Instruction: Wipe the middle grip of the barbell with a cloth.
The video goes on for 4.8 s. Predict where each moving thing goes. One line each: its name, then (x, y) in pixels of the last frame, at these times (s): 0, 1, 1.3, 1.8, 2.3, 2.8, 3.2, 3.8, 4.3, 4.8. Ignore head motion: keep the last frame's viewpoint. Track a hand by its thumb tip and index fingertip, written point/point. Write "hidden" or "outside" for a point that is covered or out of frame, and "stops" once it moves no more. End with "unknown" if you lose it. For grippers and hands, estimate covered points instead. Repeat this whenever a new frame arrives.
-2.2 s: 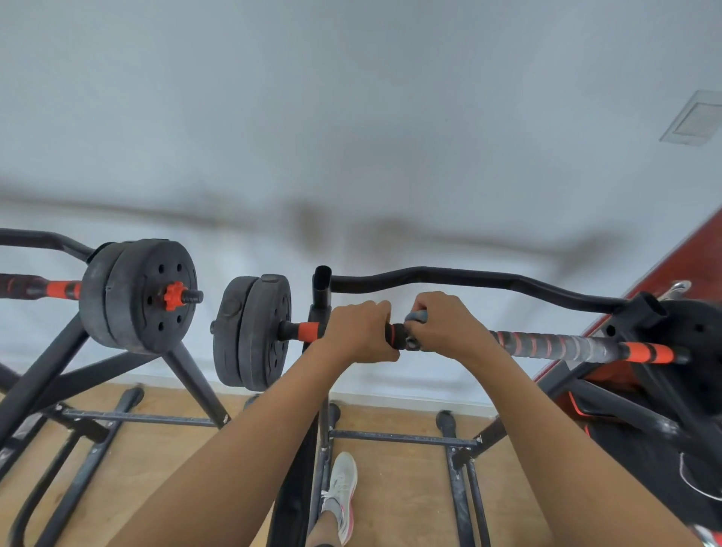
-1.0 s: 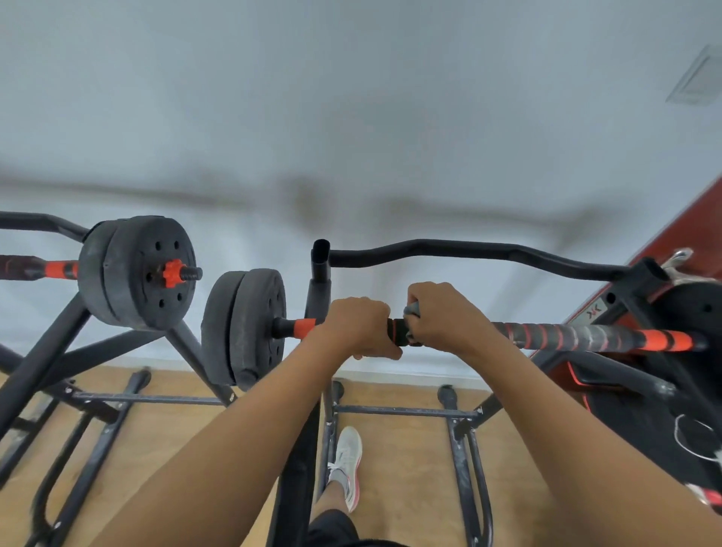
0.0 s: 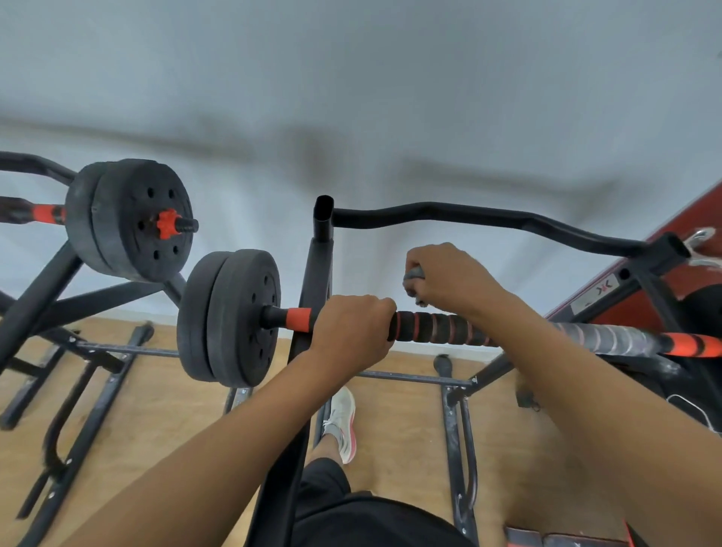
gray cloth: (413, 276) (414, 301) (413, 292) (412, 278) (410, 264) (412, 270) (414, 276) (417, 283) (422, 267) (422, 308)
barbell with black and orange grip: (479, 332) (483, 326) (481, 321) (484, 319) (479, 305) (472, 292) (472, 288) (474, 279) stops
left hand: (391, 322)/(384, 313) (386, 320)/(380, 313) (392, 327)/(383, 314) (379, 305)/(376, 311) (391, 305)/(377, 295) (399, 298)/(380, 287) (390, 274)/(374, 279) (397, 279)/(387, 267) (392, 276)/(375, 273) (388, 277)/(383, 265)
right hand: (411, 281)/(413, 283) (411, 299)/(400, 302) (426, 350)/(397, 303) (418, 304)/(411, 303) (408, 266)/(407, 264) (416, 323)/(400, 279) (406, 268)/(401, 269) (430, 292)/(421, 255) (419, 297)/(408, 247) (417, 309)/(417, 286)

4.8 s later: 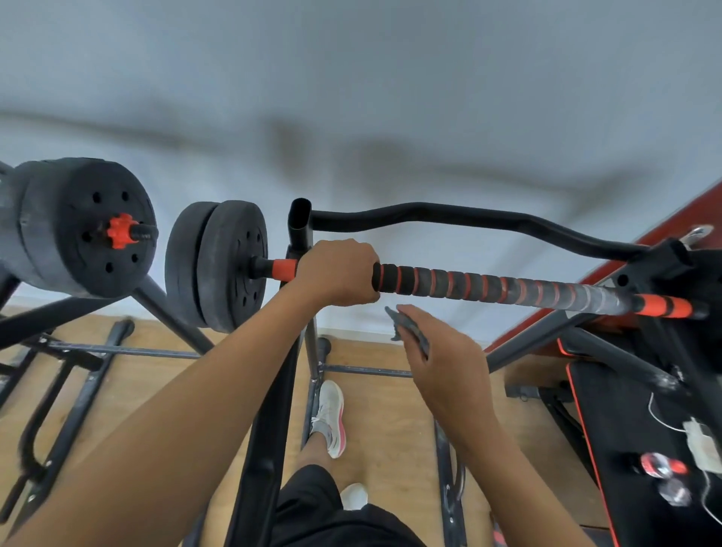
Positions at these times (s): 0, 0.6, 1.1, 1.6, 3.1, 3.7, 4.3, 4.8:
gray cloth: (408, 328) (413, 275) (421, 281) (418, 293) (422, 323) (425, 338) (433, 366) (424, 324)
barbell with black and orange grip: (465, 286) (468, 292) (471, 300) (472, 311) (484, 343) (481, 360) (481, 374) (477, 382)
left hand: (372, 288)/(367, 275) (368, 282)/(362, 280) (400, 302)/(384, 282) (390, 315)/(375, 301) (387, 338)/(374, 330) (389, 366)/(381, 347) (393, 379)/(381, 364) (396, 374)/(385, 364)
right hand: (403, 330)/(403, 304) (410, 269)/(418, 270) (417, 271)/(425, 277) (418, 288)/(426, 286) (418, 315)/(427, 317) (422, 330)/(431, 334) (427, 351)/(441, 359) (418, 319)/(426, 321)

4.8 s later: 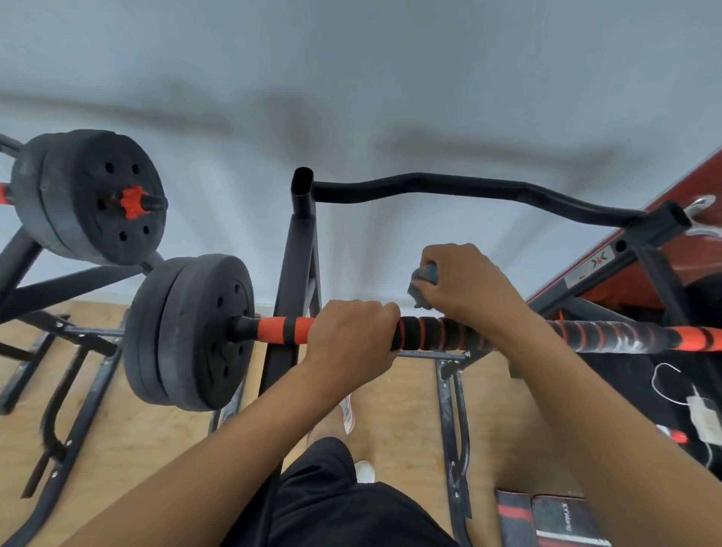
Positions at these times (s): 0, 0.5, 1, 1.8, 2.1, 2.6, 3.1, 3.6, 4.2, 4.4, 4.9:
gray cloth: (423, 282) (432, 307) (418, 298) (446, 278) (443, 257) (443, 242) (445, 252) (433, 254) (419, 236) (421, 242) (420, 255)
barbell with black and orange grip: (474, 335) (474, 331) (468, 310) (471, 285) (479, 273) (483, 259) (478, 253) (469, 252) (474, 254) (473, 262) (476, 273)
left hand: (397, 330)/(386, 320) (394, 330)/(380, 323) (404, 313)/(390, 302) (400, 301)/(387, 292) (398, 268)/(384, 274) (398, 258)/(386, 256) (400, 268)/(391, 263) (398, 265)/(390, 253) (398, 250)/(383, 252) (386, 258)/(382, 259) (401, 271)/(388, 267)
right hand: (417, 278)/(424, 280) (428, 305)/(414, 321) (429, 304)/(423, 308) (446, 321)/(430, 262) (427, 275)/(421, 247) (427, 262)/(423, 228) (444, 294)/(427, 239) (429, 245)/(439, 239) (422, 230)/(429, 216) (426, 236)/(435, 222) (424, 247)/(432, 230)

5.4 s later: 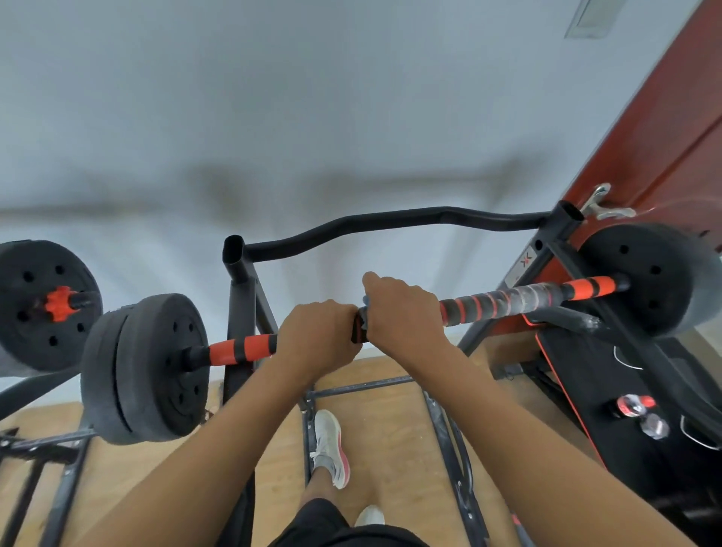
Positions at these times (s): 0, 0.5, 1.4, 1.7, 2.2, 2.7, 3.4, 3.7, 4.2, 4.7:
gray cloth: (364, 312) (367, 326) (383, 393) (381, 381) (415, 371) (410, 373) (394, 348) (393, 350) (387, 331) (380, 316)
barbell with black and orange grip: (415, 317) (423, 333) (449, 376) (450, 390) (434, 391) (432, 380) (429, 357) (425, 352) (416, 333) (413, 318)
left hand: (351, 327)/(342, 332) (358, 355)/(342, 354) (365, 396)/(338, 404) (348, 422)/(345, 418) (363, 401)/(345, 405) (367, 398)/(352, 387) (364, 376)/(358, 375) (370, 356)/(361, 365) (361, 336)/(359, 348) (354, 322)/(353, 330)
right hand: (368, 306)/(373, 294) (374, 319)/(378, 306) (394, 370)/(395, 363) (387, 367)/(395, 363) (423, 364)/(424, 382) (433, 390)/(422, 384) (410, 361)/(412, 358) (420, 377)/(412, 368) (395, 336)/(397, 336) (390, 317)/(391, 318)

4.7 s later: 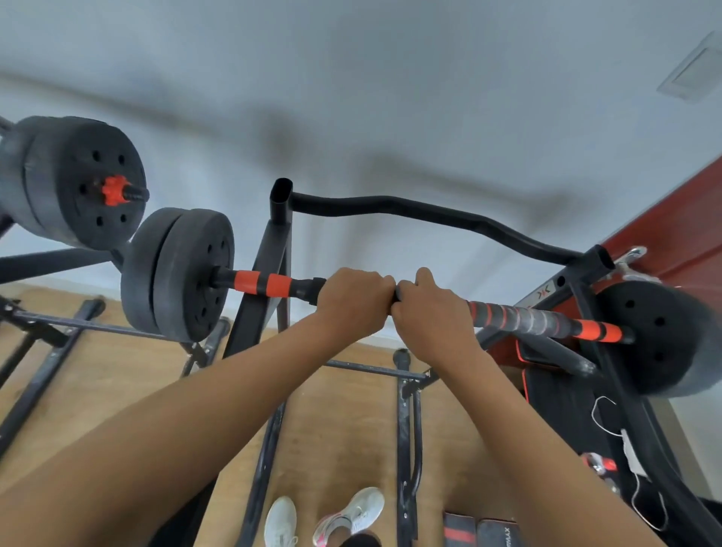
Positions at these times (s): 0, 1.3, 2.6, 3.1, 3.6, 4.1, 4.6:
gray cloth: (398, 293) (433, 256) (414, 264) (421, 291) (408, 240) (406, 253) (403, 263)
barbell with black and orange grip: (426, 307) (440, 280) (431, 266) (432, 265) (433, 271) (427, 287) (427, 302)
left hand: (370, 293)/(367, 299) (381, 278)/(371, 273) (388, 272)/(374, 270) (393, 268)/(385, 264) (387, 268)/(373, 259) (376, 276)/(374, 275) (384, 290)/(369, 288)
right hand: (408, 297)/(408, 298) (422, 278)/(415, 259) (415, 292)/(415, 240) (426, 279)/(420, 280) (407, 231)/(414, 232) (407, 250)/(411, 248) (401, 266)/(405, 265)

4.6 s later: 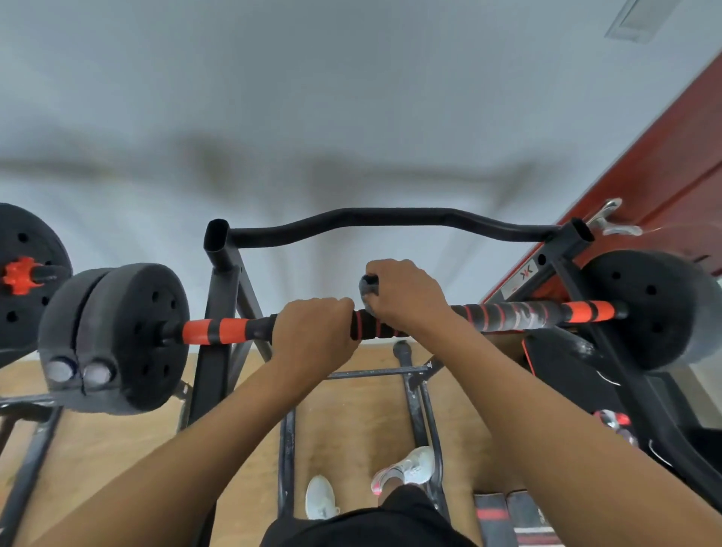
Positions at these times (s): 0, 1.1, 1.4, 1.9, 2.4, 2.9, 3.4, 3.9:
gray cloth: (369, 286) (422, 336) (418, 339) (425, 365) (417, 403) (397, 389) (376, 295) (372, 313)
barbell with black and orange grip: (404, 323) (418, 331) (418, 331) (418, 331) (418, 331) (418, 331) (410, 330) (411, 323)
left hand: (355, 320)/(338, 323) (410, 319)/(400, 313) (415, 313)/(409, 303) (392, 368)/(419, 379) (403, 376)/(402, 354) (359, 350)/(373, 347) (353, 336)/(343, 322) (352, 342)/(346, 319)
right hand: (368, 290)/(372, 288) (427, 350)/(435, 342) (436, 344)/(432, 320) (438, 343)/(435, 361) (435, 390)/(413, 361) (383, 360)/(383, 362) (365, 299)/(367, 298) (376, 317)/(381, 317)

